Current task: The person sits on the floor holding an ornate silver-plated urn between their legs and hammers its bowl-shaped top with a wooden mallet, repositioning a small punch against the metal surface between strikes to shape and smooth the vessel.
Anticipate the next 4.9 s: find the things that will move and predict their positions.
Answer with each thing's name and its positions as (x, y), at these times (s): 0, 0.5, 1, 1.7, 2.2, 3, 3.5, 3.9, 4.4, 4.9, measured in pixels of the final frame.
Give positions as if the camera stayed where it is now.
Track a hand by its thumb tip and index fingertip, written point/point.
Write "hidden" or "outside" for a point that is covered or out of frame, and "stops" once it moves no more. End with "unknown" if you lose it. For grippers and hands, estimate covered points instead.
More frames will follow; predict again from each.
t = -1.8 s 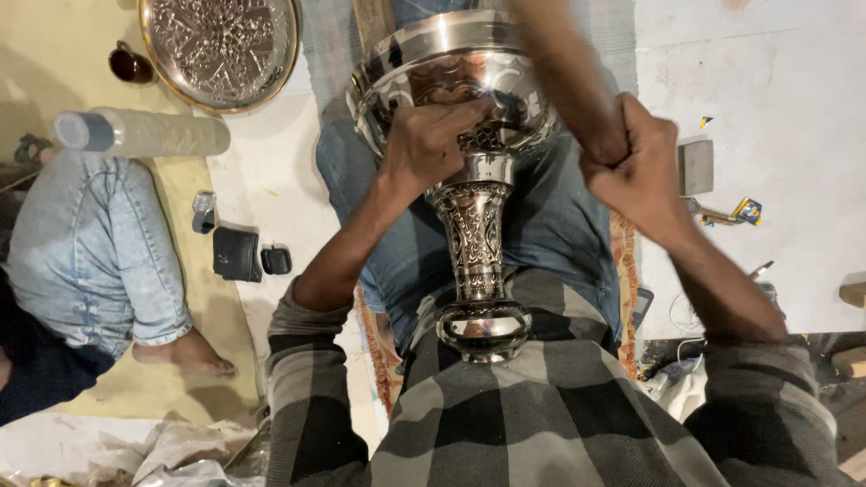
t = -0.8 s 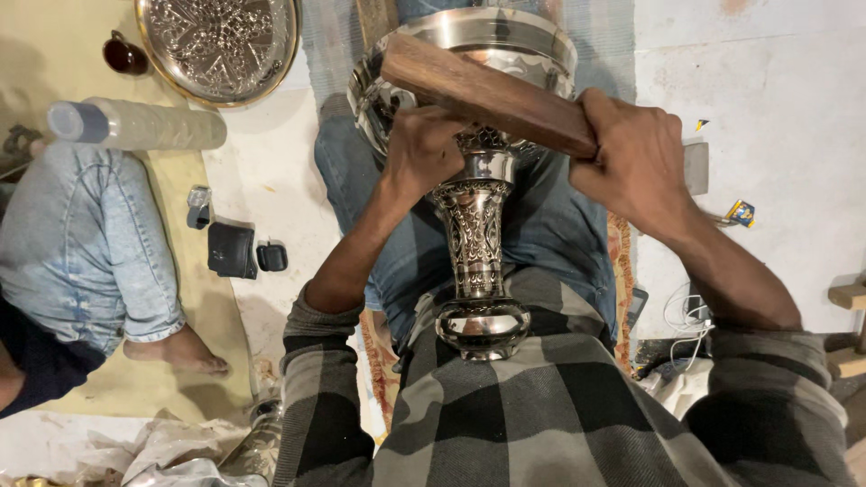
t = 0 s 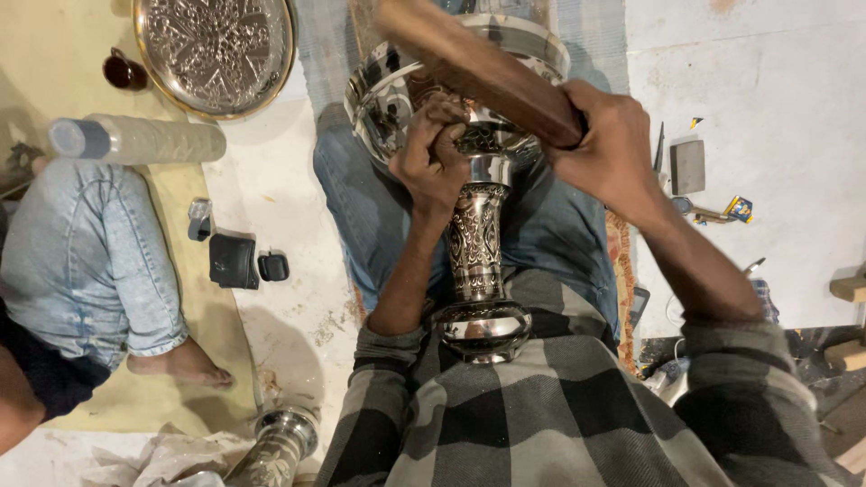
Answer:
wooden mallet stick: (480, 70) (425, 97) (521, 108) (541, 150) (535, 170) (603, 223) (541, 132) (509, 134) (514, 122) (480, 72)
small metal punch: (457, 114) hidden hidden (461, 58) (497, 122) (498, 149) (487, 137) (475, 132) (460, 125) (445, 117)
left hand: (446, 122)/(450, 105) (443, 133)/(452, 115) (475, 131)/(498, 115) (460, 88)/(473, 54) (474, 118)/(523, 108) (468, 137)/(511, 149) (466, 143)/(505, 128) (434, 138)/(467, 126) (441, 132)/(468, 124) (441, 121)/(446, 111)
right hand: (549, 134)/(553, 105) (544, 129)/(537, 79) (573, 174)/(583, 152) (522, 213)/(537, 198) (499, 231)/(510, 226) (528, 219)/(539, 221) (540, 208)/(558, 198) (546, 197)/(558, 178) (574, 194)/(587, 166) (548, 145)/(551, 105)

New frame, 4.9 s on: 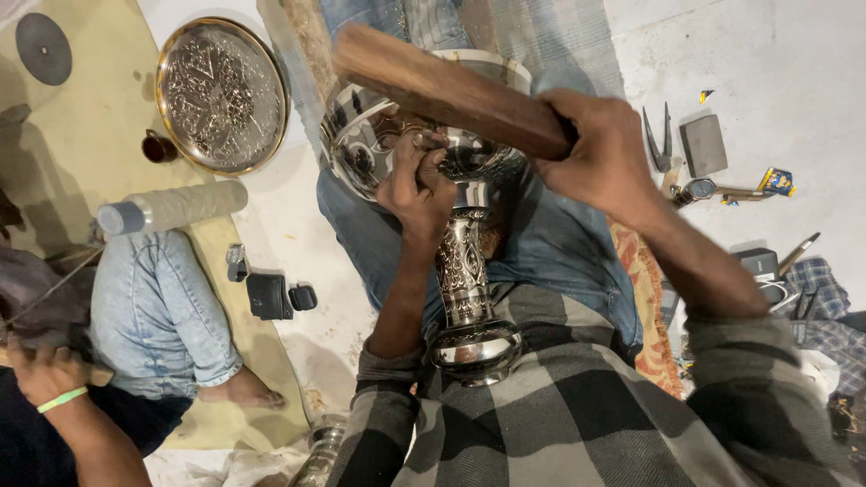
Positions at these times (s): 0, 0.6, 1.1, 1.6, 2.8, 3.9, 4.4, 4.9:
wooden mallet stick: (453, 92) (431, 63) (492, 127) (514, 154) (439, 92) (513, 121) (582, 171) (545, 80)
small metal punch: (430, 139) (442, 129) hidden hidden (433, 136) (467, 138) (481, 155) (467, 131)
left hand: (428, 143)/(429, 133) (427, 164)/(437, 127) (438, 161)/(468, 141) (443, 160)/(480, 148) (427, 142)/(432, 129) (434, 138)/(476, 124) (442, 145)/(495, 142) (427, 144)/(462, 115)
right hand: (535, 150)/(531, 111) (543, 142)/(550, 108) (566, 182)/(572, 157) (534, 218)/(548, 198) (548, 140)/(537, 81) (559, 202)/(565, 185) (550, 215)/(562, 210) (582, 164)/(590, 144)

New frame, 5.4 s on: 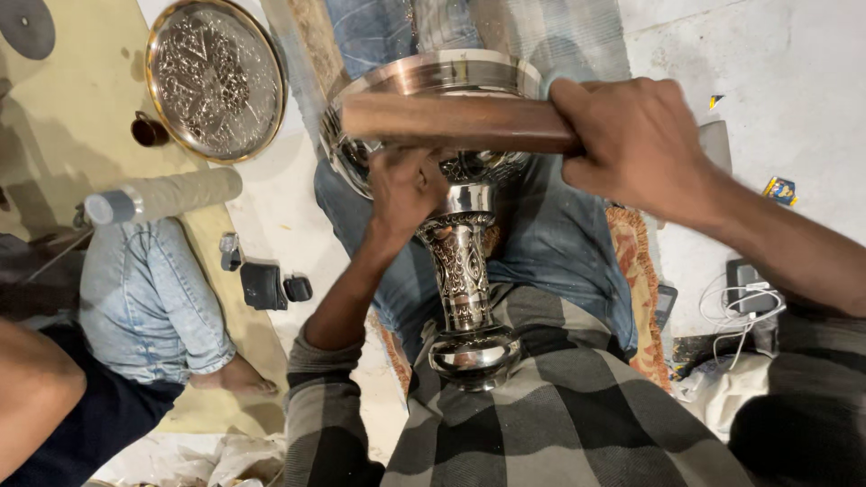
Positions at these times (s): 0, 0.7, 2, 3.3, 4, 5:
wooden mallet stick: (460, 122) (405, 68) (584, 177) (376, 107) (349, 65) (510, 54)
small metal punch: (454, 129) (430, 130) (484, 135) (432, 137) (423, 117) (454, 99)
left hand: (431, 160)/(444, 134) (424, 138)/(413, 115) (457, 135)/(503, 127) (427, 147)/(438, 138) (416, 129)/(407, 107) (441, 105)/(471, 88)
right hand: (577, 153)/(583, 121) (533, 119)/(520, 71) (545, 220)/(556, 216) (511, 123)/(505, 71) (502, 93)/(490, 51) (581, 133)/(584, 109)

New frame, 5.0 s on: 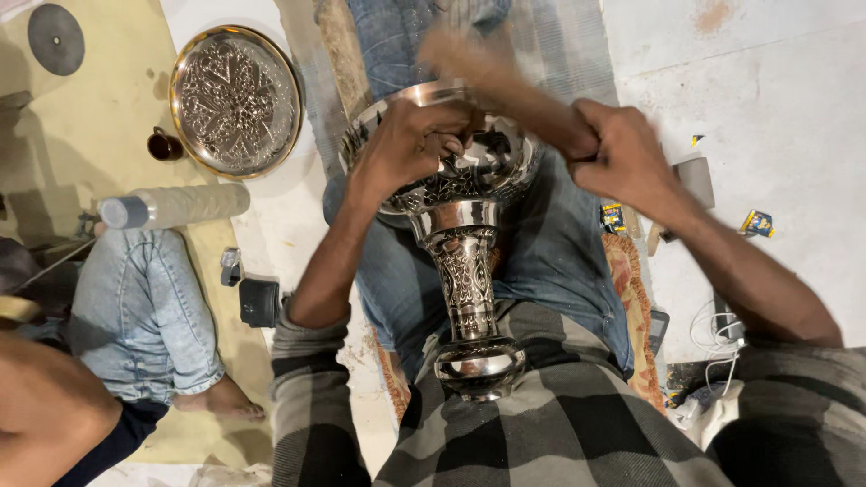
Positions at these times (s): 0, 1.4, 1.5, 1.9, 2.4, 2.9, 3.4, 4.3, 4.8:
wooden mallet stick: (511, 92) (605, 71) (632, 99) (630, 158) (610, 157) (385, 149) (446, 138) (437, 148) (386, 163)
small metal punch: (460, 129) (355, 169) (351, 171) (432, 135) (443, 142) hidden hidden hidden hidden
left hand: (447, 134)/(476, 119) (379, 168)/(354, 151) (371, 176)/(347, 156) (427, 146)/(429, 121) (435, 148)/(432, 127) (451, 163)/(430, 148) (456, 155)/(459, 147) (465, 175)/(463, 152) (454, 171)/(441, 156)
right hand: (576, 164)/(579, 143) (554, 106)/(571, 89) (573, 145)/(590, 134) (578, 219)/(595, 202) (561, 216)/(578, 201) (523, 161)/(487, 109) (569, 147)/(548, 98) (562, 151)/(543, 101) (507, 154)/(472, 110)

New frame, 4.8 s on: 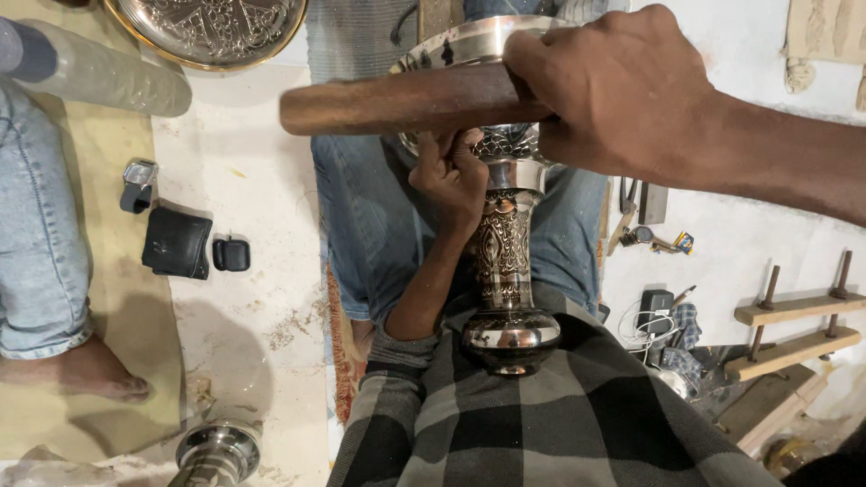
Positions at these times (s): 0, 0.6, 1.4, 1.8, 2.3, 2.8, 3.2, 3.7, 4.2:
wooden mallet stick: (422, 101) (438, 102) (626, 170) (573, 190) (521, 111) (541, 105) (612, 179) (550, 205) (544, 241)
small metal punch: hidden hidden (513, 141) (515, 153) (496, 129) (476, 103) (507, 137) (510, 172) (500, 186)
left hand: (458, 136)/(450, 115) (468, 141)/(472, 121) (485, 124)/(527, 141) (490, 133)/(523, 151) (456, 124)/(485, 124) (472, 124)/(484, 102) (481, 150)/(503, 131) (482, 136)/(510, 161) (467, 169)/(486, 172)
right hand: (562, 128)/(545, 70) (561, 111)/(551, 72) (566, 216)/(582, 208) (562, 213)/(578, 207) (591, 165)/(603, 135) (525, 198)/(533, 179) (559, 215)/(570, 215) (537, 219)/(551, 215) (532, 231)/(548, 217)

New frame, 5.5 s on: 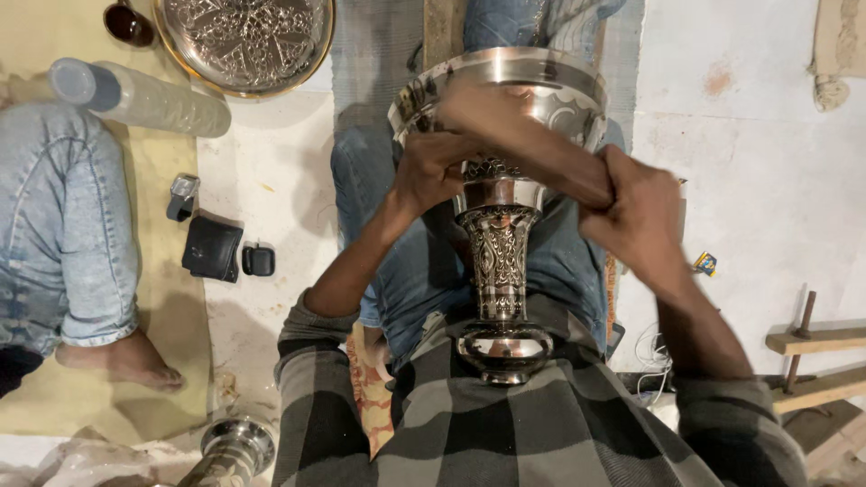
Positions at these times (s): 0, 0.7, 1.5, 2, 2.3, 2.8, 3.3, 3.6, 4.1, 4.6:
wooden mallet stick: (528, 142) (565, 207) (527, 91) (465, 64) (470, 18) (568, 39) (461, 55) (455, 50) (451, 91) (463, 60)
small metal punch: hidden (522, 142) (469, 114) (462, 117) (479, 104) (486, 100) (478, 110) (471, 101) (470, 124) (474, 108)
left hand: (456, 159)/(488, 142) (480, 145)/(509, 158) (465, 118)/(455, 87) (454, 124)/(458, 100) (464, 122)/(485, 93) (471, 101)/(499, 90) (469, 120)/(479, 91) (469, 121)/(477, 98) (465, 130)/(465, 110) (464, 127)/(484, 101)
right hand: (583, 207)/(591, 184) (558, 232)/(575, 224) (550, 186)/(557, 161) (573, 79)/(565, 39) (587, 103)/(587, 56) (624, 130)/(636, 95) (588, 92)/(582, 44) (570, 90)/(566, 38) (547, 77)/(553, 53) (592, 102)/(584, 56)

